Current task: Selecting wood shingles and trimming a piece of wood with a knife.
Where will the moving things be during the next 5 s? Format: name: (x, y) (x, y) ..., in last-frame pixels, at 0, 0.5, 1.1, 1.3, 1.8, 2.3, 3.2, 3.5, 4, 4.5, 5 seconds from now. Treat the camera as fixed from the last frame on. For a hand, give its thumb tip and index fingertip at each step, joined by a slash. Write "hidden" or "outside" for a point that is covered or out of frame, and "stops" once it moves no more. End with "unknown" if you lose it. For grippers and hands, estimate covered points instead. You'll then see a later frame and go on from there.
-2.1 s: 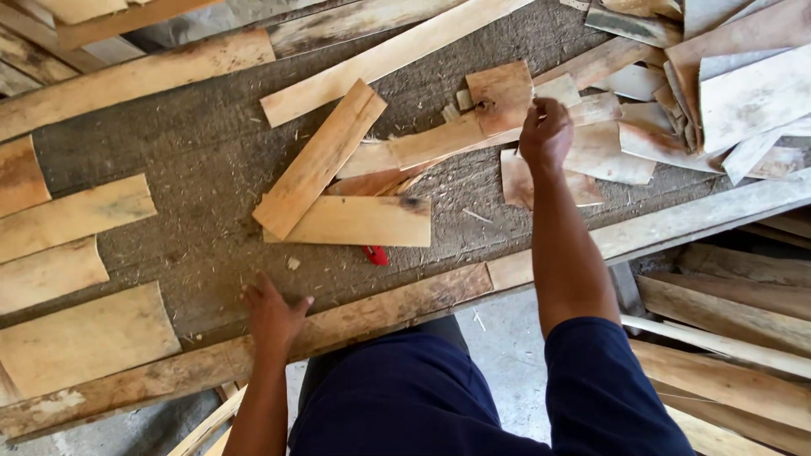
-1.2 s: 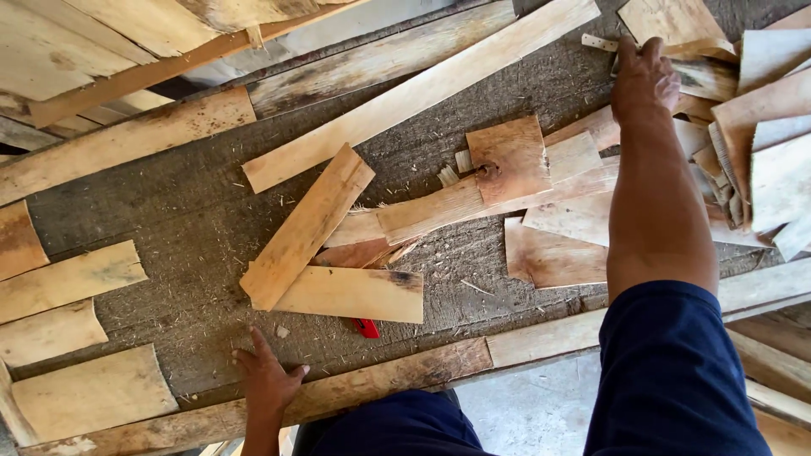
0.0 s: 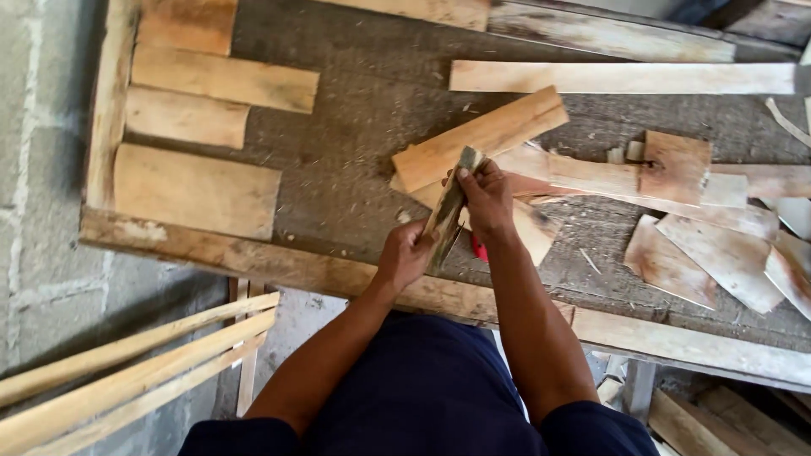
dark-stained narrow wood strip: (451, 206) (360, 193) (345, 157) (366, 138) (388, 148) (345, 137) (339, 129) stops
red utility knife: (480, 247) (480, 247) (480, 247) (463, 223) (473, 255) (376, 178) (345, 114) stops
left hand: (438, 232)/(441, 225) (361, 213)/(352, 191) (343, 175)/(344, 170) (361, 158)/(363, 156) (378, 162)/(382, 165) (339, 172)/(328, 151) (347, 202)/(340, 154) (346, 203)/(340, 154) (348, 197)/(344, 155) (348, 199)/(342, 155) (347, 194)/(339, 150)
right hand: (464, 169)/(463, 166) (463, 230)/(477, 177) (464, 245)/(489, 226) (455, 243)/(477, 224) (470, 267)/(478, 274) (377, 196)/(386, 167) (350, 140)/(354, 99) (355, 142)/(357, 101) (356, 142)/(355, 100) (356, 142)/(355, 101) (359, 143)/(353, 106)

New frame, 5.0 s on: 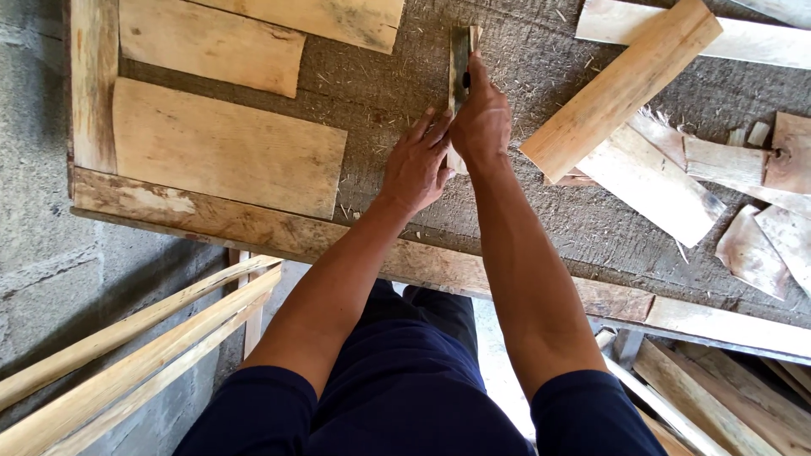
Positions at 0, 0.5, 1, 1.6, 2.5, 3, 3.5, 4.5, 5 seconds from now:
red utility knife: (469, 75) (472, 77) (474, 80) (473, 76) (474, 76) (474, 86) (474, 95) (471, 121) (472, 133)
right hand: (472, 110)/(475, 61) (471, 108)/(482, 62) (475, 98)/(486, 59) (471, 103)/(486, 55) (481, 103)/(483, 57) (481, 109)/(484, 68) (486, 114)/(483, 76) (483, 136)/(485, 102) (483, 145)/(482, 115)

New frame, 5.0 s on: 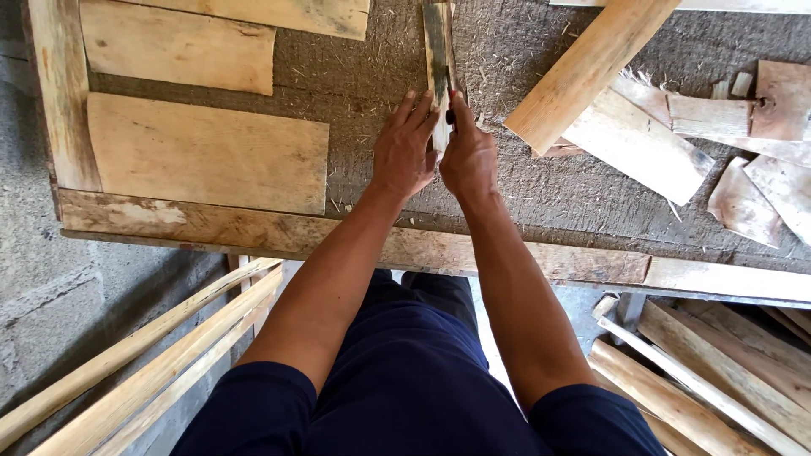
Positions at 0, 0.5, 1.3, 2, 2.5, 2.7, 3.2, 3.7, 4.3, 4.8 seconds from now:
dark-stained narrow wood strip: (437, 73) (438, 74) (441, 71) (443, 75) (440, 72) (438, 73) (441, 75) (442, 67) (452, 69) (447, 52)
red utility knife: (450, 113) (451, 119) (456, 140) (458, 157) (459, 170) (460, 169) (462, 174) (463, 180) (489, 169) (513, 146)
thin wood sliver: hidden hidden hidden hidden hidden hidden hidden (478, 73) (478, 73) (515, 62)
left hand: (435, 152)/(434, 107) (437, 152)/(435, 107) (441, 154)/(439, 105) (440, 151)/(438, 104) (442, 152)/(437, 104) (446, 151)/(436, 103) (446, 153)/(438, 105) (455, 147)/(444, 99) (453, 134)/(452, 101) (462, 97)/(443, 72)
right hand: (462, 123)/(458, 93) (461, 132)/(460, 101) (465, 152)/(462, 121) (468, 175)/(464, 143) (467, 189)/(465, 155) (467, 188)/(464, 154) (468, 193)/(465, 156) (471, 202)/(470, 166) (499, 188)/(506, 149) (527, 192)/(525, 140)

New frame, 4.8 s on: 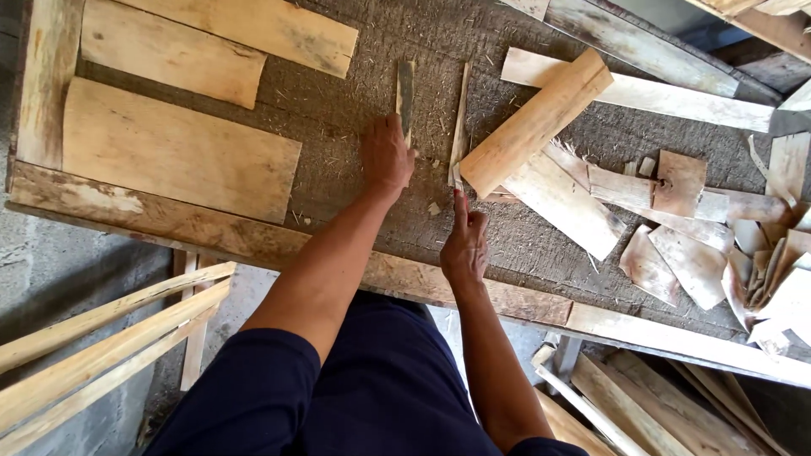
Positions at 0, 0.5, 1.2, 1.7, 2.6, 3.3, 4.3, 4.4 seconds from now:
dark-stained narrow wood strip: (404, 111) (381, 124) (276, 129) (125, 106) (149, 99) (390, 123) stops
red utility knife: (456, 196) (451, 202) (443, 212) (443, 212) (443, 212) (452, 209) (405, 119) (403, 108)
left hand: (415, 150)/(399, 128) (375, 150)/(373, 145) (287, 159)/(287, 149) (113, 137)/(75, 108) (117, 137)/(80, 108) (226, 143)/(191, 104) (375, 192)/(388, 137) (376, 194)/(389, 137)
right hand: (466, 237)/(465, 193) (452, 221)/(460, 194) (318, 196)/(315, 188) (187, 143)/(182, 121) (189, 138)/(185, 115) (419, 197)/(435, 191) (408, 138)/(418, 104) (407, 127)/(412, 90)

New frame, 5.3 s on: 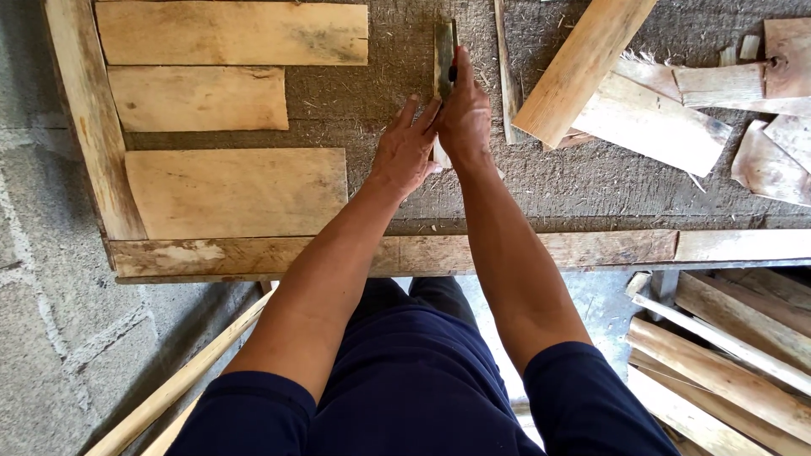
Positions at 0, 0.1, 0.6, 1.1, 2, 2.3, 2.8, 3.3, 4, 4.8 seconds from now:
red utility knife: (454, 70) (452, 72) (453, 68) (451, 76) (452, 97) (454, 109) (453, 121) (453, 127) (453, 143) (454, 159)
right hand: (460, 85)/(465, 48) (460, 85)/(465, 48) (458, 92)/(463, 48) (457, 99)/(459, 60) (464, 111)/(462, 77) (467, 123)/(465, 87) (464, 140)/(464, 102) (466, 142)/(463, 108) (466, 158)/(464, 123) (461, 166)/(461, 140)

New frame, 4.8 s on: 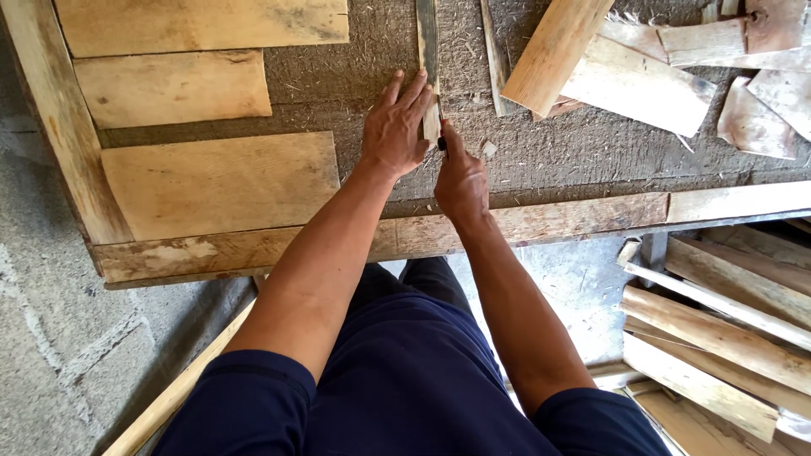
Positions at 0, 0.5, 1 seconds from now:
red utility knife: (442, 139) (444, 146) (440, 159)
right hand: (450, 148)/(448, 122) (453, 160)/(450, 129) (449, 172)/(450, 143)

